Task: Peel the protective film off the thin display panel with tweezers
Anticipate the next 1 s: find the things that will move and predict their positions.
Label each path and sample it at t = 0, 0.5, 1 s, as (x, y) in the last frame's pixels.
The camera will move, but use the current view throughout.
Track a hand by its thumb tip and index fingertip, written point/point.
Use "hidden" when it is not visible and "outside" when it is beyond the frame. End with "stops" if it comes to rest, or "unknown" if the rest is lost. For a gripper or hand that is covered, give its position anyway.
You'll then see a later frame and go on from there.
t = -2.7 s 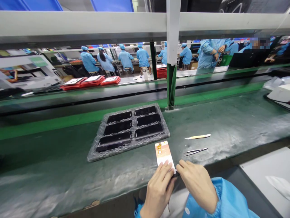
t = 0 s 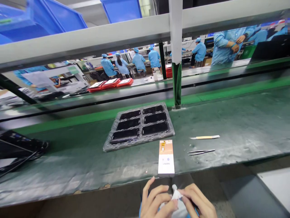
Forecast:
small white wiping cloth: (177, 196) (177, 202) (180, 198)
left hand: (173, 205)/(174, 201) (177, 201)/(177, 205) (178, 200)/(171, 202)

